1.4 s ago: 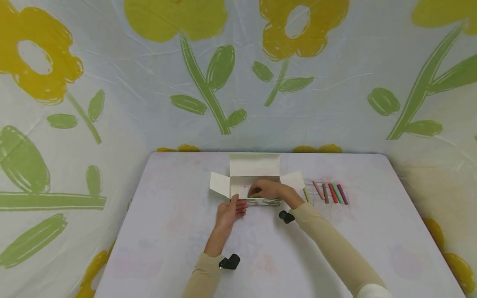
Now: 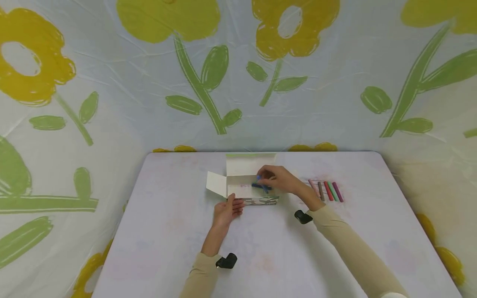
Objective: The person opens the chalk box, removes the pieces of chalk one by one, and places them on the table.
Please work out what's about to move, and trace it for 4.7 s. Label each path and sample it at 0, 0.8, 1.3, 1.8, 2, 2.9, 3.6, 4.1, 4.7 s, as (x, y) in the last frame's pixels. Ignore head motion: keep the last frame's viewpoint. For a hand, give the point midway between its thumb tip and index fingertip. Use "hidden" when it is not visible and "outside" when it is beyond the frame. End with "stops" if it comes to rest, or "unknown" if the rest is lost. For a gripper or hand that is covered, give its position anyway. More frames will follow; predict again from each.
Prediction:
light blue chalk stick: (261, 181) (286, 171) (305, 171) (314, 183) (314, 189) (310, 200) stops
right hand: (266, 180) (294, 164) (315, 162) (323, 175) (323, 181) (315, 191) (317, 178) (306, 166) (283, 171)

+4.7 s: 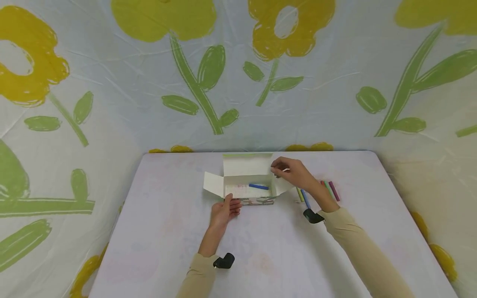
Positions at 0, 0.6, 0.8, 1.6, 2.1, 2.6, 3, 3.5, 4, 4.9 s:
blue chalk stick: (259, 186) (259, 186) (259, 186) (254, 187) (253, 188) (256, 185) (259, 181) (273, 171) (293, 168) (314, 185)
right hand: (280, 170) (266, 182) (264, 185) (267, 186) (265, 188) (265, 189) (265, 180) (280, 169) (302, 164) (323, 181)

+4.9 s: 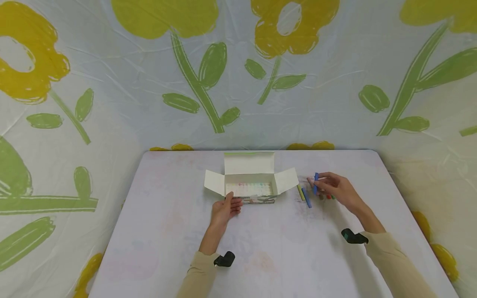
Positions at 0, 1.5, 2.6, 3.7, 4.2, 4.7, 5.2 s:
blue chalk stick: (315, 184) (312, 199) stops
right hand: (325, 180) (322, 185) (304, 162) (261, 181) (252, 191) stops

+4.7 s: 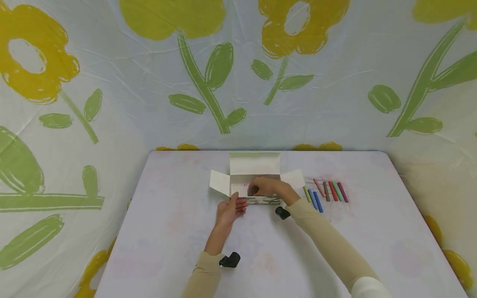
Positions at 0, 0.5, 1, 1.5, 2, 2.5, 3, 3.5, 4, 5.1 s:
blue chalk stick: hidden (250, 193) (263, 184) (277, 177) (293, 173) (313, 179) (326, 193) (327, 205) stops
right hand: (259, 197) (260, 194) (269, 184) (283, 176) (302, 171) (323, 177) (336, 192) (336, 203) (335, 202) (315, 168)

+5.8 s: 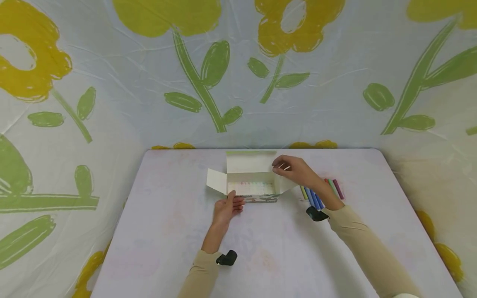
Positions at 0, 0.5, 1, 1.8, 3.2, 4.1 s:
green chalk stick: hidden hidden hidden hidden (268, 177) (304, 167)
right hand: (281, 168) (267, 180) (259, 192) (253, 196) (274, 175) (313, 164)

